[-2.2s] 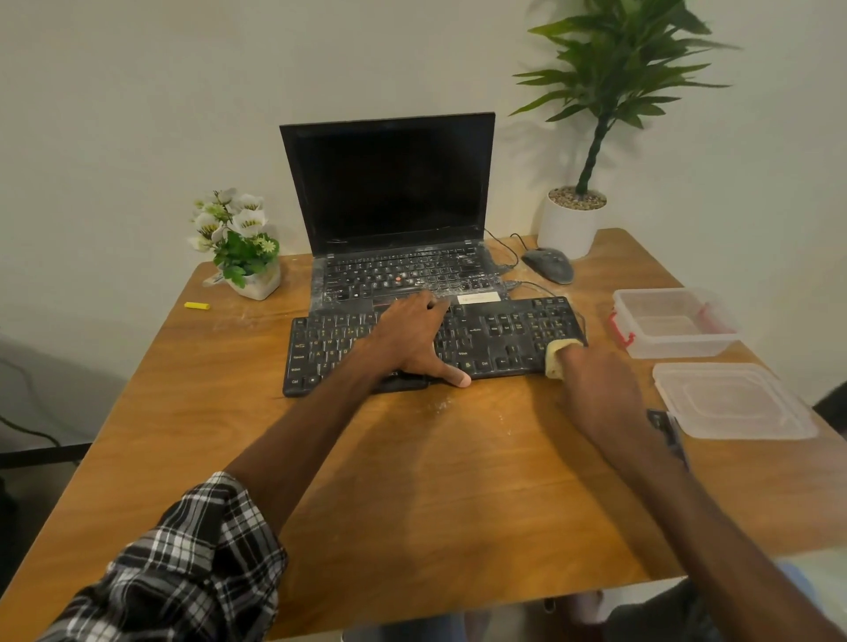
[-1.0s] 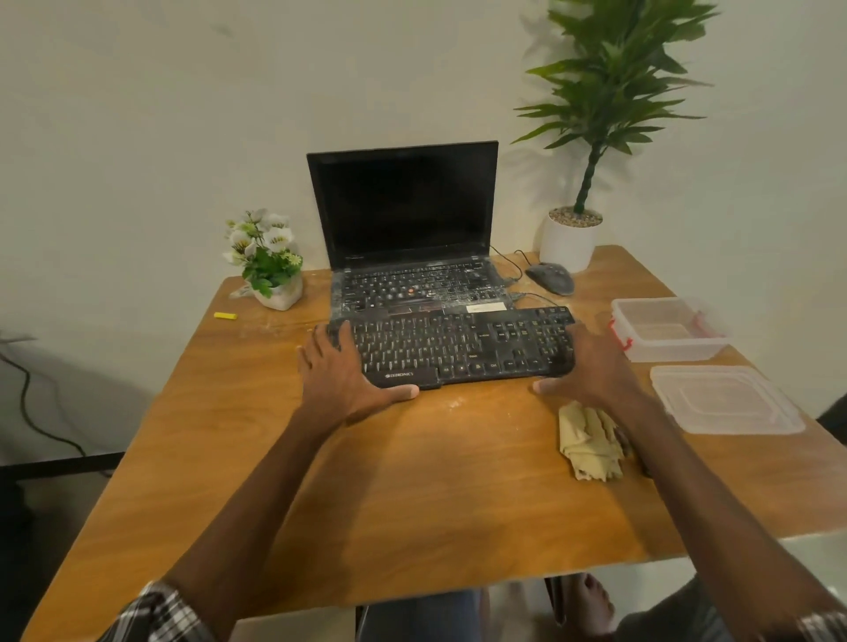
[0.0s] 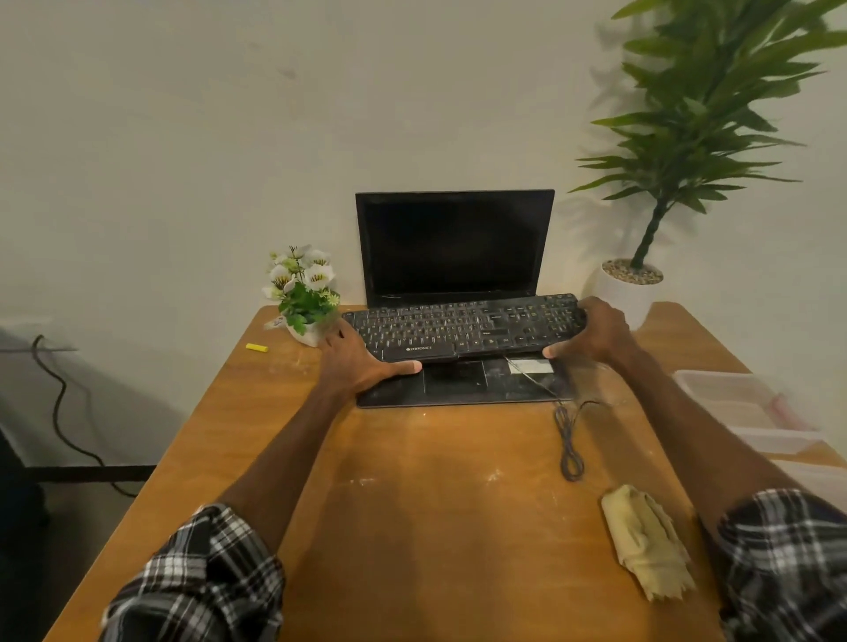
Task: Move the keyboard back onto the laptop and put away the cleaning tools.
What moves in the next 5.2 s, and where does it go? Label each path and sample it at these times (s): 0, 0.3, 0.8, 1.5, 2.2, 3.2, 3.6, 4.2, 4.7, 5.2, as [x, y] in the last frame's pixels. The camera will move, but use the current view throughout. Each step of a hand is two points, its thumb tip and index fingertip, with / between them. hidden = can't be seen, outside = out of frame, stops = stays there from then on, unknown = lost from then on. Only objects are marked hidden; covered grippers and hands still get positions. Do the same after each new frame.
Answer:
yellow cloth: [647, 540] [647, 540] [647, 540] [633, 523] [634, 536] [831, 377] [794, 389] [750, 416] [756, 416] [653, 495]
left hand: [422, 362]/[339, 320] [412, 354]/[336, 311] [438, 379]/[393, 337] [614, 500]/[603, 515] [609, 478]/[603, 490] [705, 419]/[676, 390] [755, 441]/[685, 378] [734, 438]/[680, 362] [735, 437]/[684, 363] [733, 435]/[686, 374]
right hand: [539, 357]/[577, 316] [535, 349]/[562, 314] [562, 399]/[565, 385] [609, 508]/[629, 455] [639, 513]/[627, 487] [817, 362]/[805, 351] [783, 369]/[769, 359] [765, 421]/[744, 422] [762, 431]/[756, 423] [785, 403]/[781, 392]

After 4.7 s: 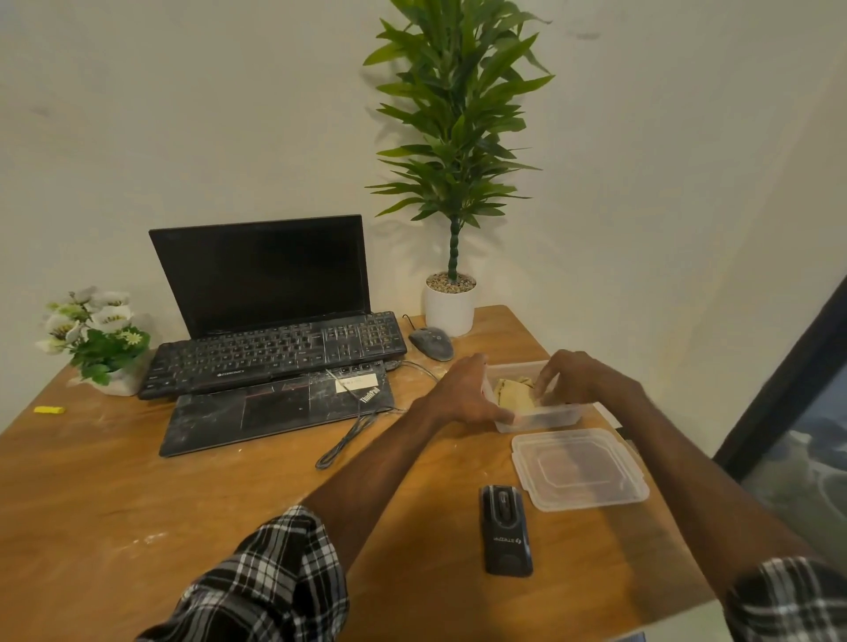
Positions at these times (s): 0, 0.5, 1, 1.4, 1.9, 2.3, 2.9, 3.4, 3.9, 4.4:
yellow cloth: [517, 396] [421, 485] [421, 485] [421, 485] [421, 485] [421, 485] [421, 485] [421, 485] hidden hidden
black cleaning brush case: [506, 529] [506, 529] [500, 530] [498, 453] [428, 462] stops
clear plastic box with red clips: [532, 396] [528, 396] [525, 404] [456, 422] [435, 469] [434, 467] [436, 468] [433, 480] [433, 480] [429, 488]
clear plastic lid: [578, 469] [578, 469] [578, 469] [578, 469] [578, 469] [578, 469] [557, 462] [460, 371] [442, 450] [434, 452]
left hand: [516, 417]/[484, 358] [514, 416]/[484, 368] [500, 426]/[475, 368] [436, 447]/[420, 384] [402, 498]/[394, 410] [405, 500]/[397, 410] [413, 498]/[402, 412] [386, 350]/[414, 387] [385, 448]/[383, 425] [382, 456]/[373, 447]
right hand: [543, 407]/[538, 402] [546, 381]/[542, 372] [459, 525]/[508, 482] [483, 463]/[496, 411] [435, 479]/[411, 446] [531, 444]/[542, 425] [605, 458]/[606, 435] [539, 356]/[521, 328] [515, 463]/[490, 439] [502, 454]/[486, 431]

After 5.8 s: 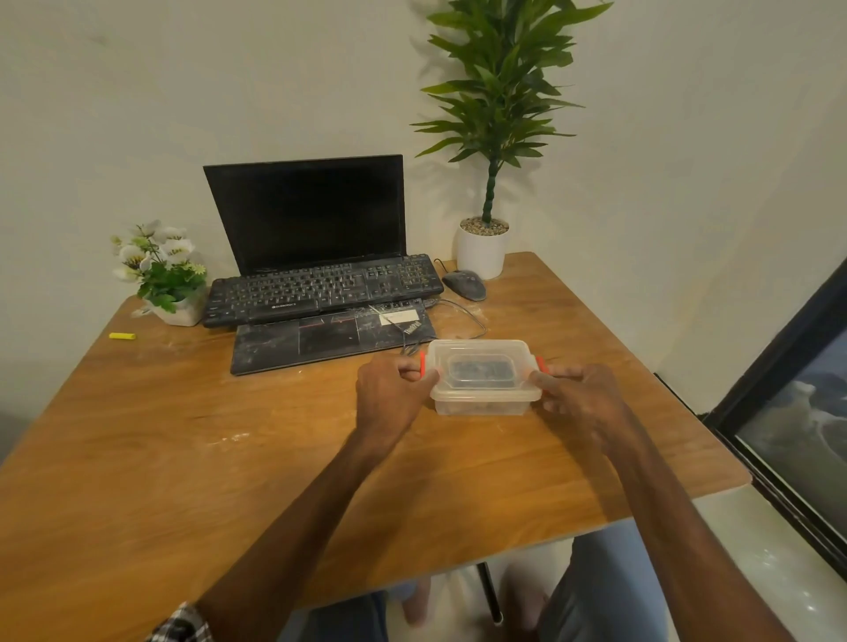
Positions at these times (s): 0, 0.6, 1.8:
black cleaning brush case: [482, 371] [482, 371] [523, 272]
clear plastic box with red clips: [482, 389] [481, 390] [526, 279]
clear plastic lid: [483, 368] [483, 369] [527, 264]
left hand: [435, 373]/[434, 378] [429, 368]/[433, 390] [498, 299]/[500, 291]
right hand: [531, 372]/[539, 376] [531, 373]/[529, 376] [558, 281]/[554, 283]

